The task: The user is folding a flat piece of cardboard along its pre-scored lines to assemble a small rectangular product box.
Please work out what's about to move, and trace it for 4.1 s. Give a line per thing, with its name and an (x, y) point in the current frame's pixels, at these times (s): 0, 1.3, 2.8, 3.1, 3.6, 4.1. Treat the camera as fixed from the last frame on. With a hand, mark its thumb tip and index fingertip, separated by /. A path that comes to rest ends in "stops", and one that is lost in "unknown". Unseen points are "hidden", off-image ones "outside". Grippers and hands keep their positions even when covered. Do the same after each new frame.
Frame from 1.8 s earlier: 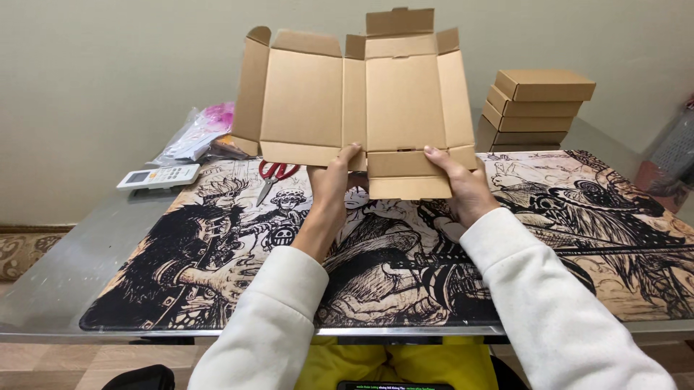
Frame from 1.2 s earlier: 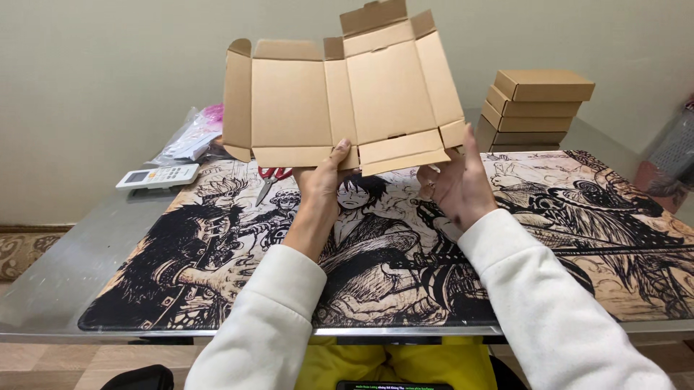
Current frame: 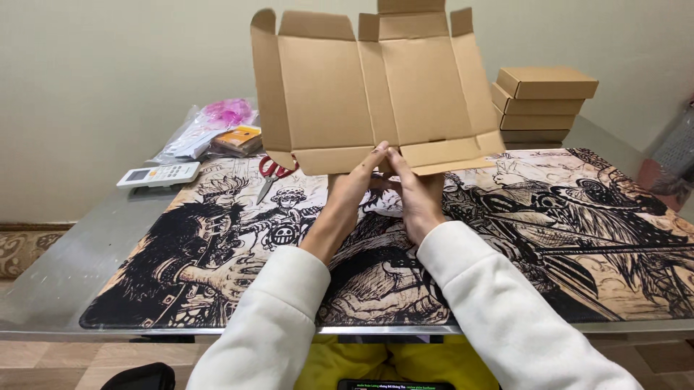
flat brown cardboard box blank: (377, 95) (418, 100) (421, 96) (423, 90) (426, 97) (425, 92)
left hand: (390, 145)/(383, 154) (349, 124)/(358, 135) (368, 145)/(360, 148) (367, 142)/(357, 147) (373, 145)/(363, 152) (389, 161)/(377, 161)
right hand: (383, 147)/(398, 146) (427, 131)/(427, 139) (433, 138)/(432, 151) (431, 135)/(429, 153) (412, 144)/(420, 155) (424, 135)/(423, 148)

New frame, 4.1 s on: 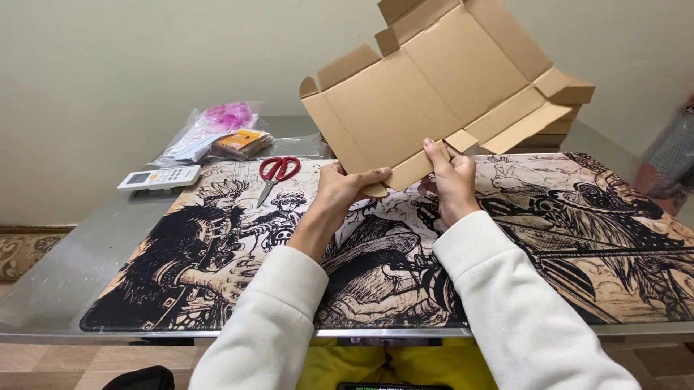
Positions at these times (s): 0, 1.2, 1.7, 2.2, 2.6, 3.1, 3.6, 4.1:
flat brown cardboard box blank: (425, 97) (428, 95) (431, 89) (423, 92) (409, 76) (405, 70) (374, 70) (371, 61)
left hand: (389, 166)/(377, 166) (382, 161)/(373, 164) (380, 157)/(369, 156) (373, 152)/(362, 155) (368, 146)/(357, 152) (369, 148)/(358, 152) (363, 149)/(347, 152) (365, 147)/(347, 153)
right hand: (424, 140)/(423, 153) (409, 145)/(414, 156) (396, 157)/(399, 166) (404, 155)/(411, 155) (387, 162)/(389, 170) (387, 163)/(390, 169) (406, 150)/(406, 155) (405, 149)/(405, 160)

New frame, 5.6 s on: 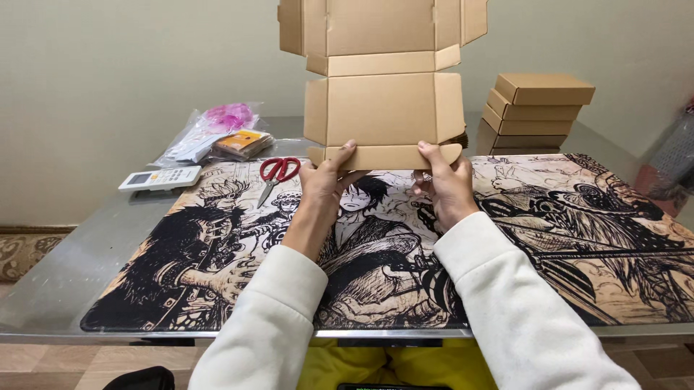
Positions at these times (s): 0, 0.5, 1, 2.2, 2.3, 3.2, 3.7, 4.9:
flat brown cardboard box blank: (382, 64) (388, 70) (395, 69) (406, 79) (407, 79) (409, 75) (402, 78) (359, 76)
left hand: (351, 142)/(334, 150) (351, 142)/(346, 153) (357, 143)/(354, 154) (389, 159)/(388, 164) (391, 162)/(390, 168) (402, 179)/(400, 176) (399, 167)/(404, 172) (370, 152)/(360, 159)
right hand: (418, 141)/(424, 149) (420, 142)/(430, 146) (416, 147)/(419, 152) (403, 156)/(412, 156) (401, 157)/(414, 157) (401, 152)/(411, 153) (397, 154)/(406, 159) (379, 170)/(387, 175)

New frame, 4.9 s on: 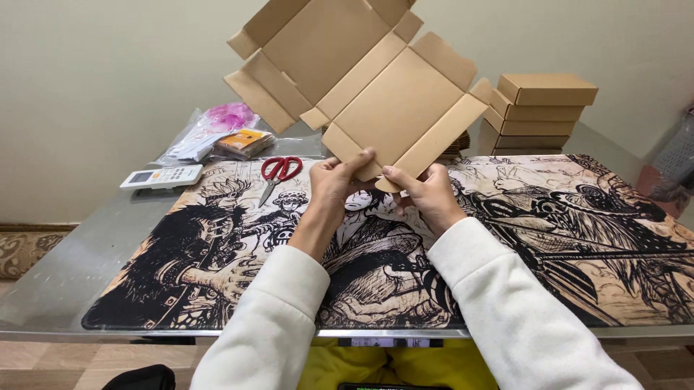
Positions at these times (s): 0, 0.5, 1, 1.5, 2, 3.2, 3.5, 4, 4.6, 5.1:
flat brown cardboard box blank: (361, 76) (330, 95) (329, 100) (337, 105) (352, 105) (354, 93) (379, 108) (397, 87) (392, 113) (410, 115)
left hand: (372, 151)/(362, 159) (350, 141)/(335, 149) (351, 144)/(341, 154) (376, 152)/(361, 151) (398, 161)/(391, 158) (364, 154)/(364, 162) (388, 157)/(379, 164) (348, 142)/(349, 140) (320, 125)/(338, 124) (351, 141)/(346, 145)
right hand: (381, 170)/(389, 175) (403, 152)/(406, 160) (392, 158)/(392, 166) (409, 147)/(413, 155) (412, 150)/(416, 152) (407, 144)/(412, 147) (398, 161)/(406, 165) (430, 134)/(439, 142) (437, 141)/(446, 149) (432, 146)/(450, 155)

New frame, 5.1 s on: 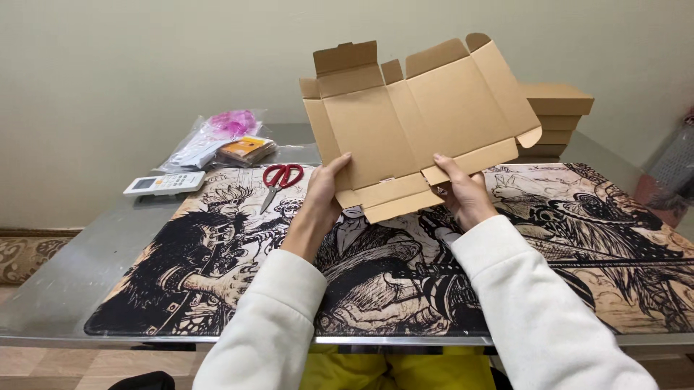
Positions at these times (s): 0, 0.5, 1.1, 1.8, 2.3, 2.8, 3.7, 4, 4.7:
flat brown cardboard box blank: (410, 124) (407, 124) (408, 123) (419, 124) (414, 102) (396, 100) (393, 100) stops
left hand: (353, 149)/(347, 153) (350, 152)/(344, 156) (350, 151)/(345, 154) (370, 165)/(355, 165) (378, 171)/(356, 162) (377, 163)/(351, 160) (378, 161)/(351, 162) (379, 161)/(354, 162) (377, 166)/(358, 166)
right hand: (432, 154)/(449, 163) (431, 159)/(437, 168) (425, 162)/(428, 163) (409, 169)/(424, 169) (406, 177)/(410, 184) (408, 172)/(409, 178) stops

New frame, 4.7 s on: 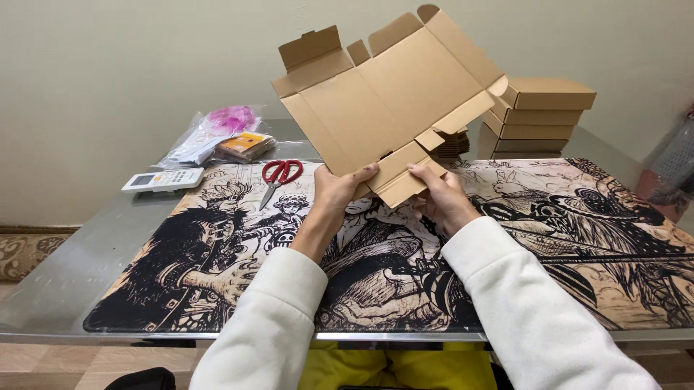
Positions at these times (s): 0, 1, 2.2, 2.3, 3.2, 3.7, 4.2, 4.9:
flat brown cardboard box blank: (393, 100) (390, 96) (382, 77) (380, 79) (379, 85) (377, 85) (367, 66) (369, 79)
right hand: (407, 166)/(410, 174) (404, 164)/(407, 180) (407, 162)/(411, 172) (407, 161)/(411, 170) (444, 144)/(446, 159) (434, 146)/(437, 160) (416, 155)/(416, 163) (424, 152)/(427, 160)

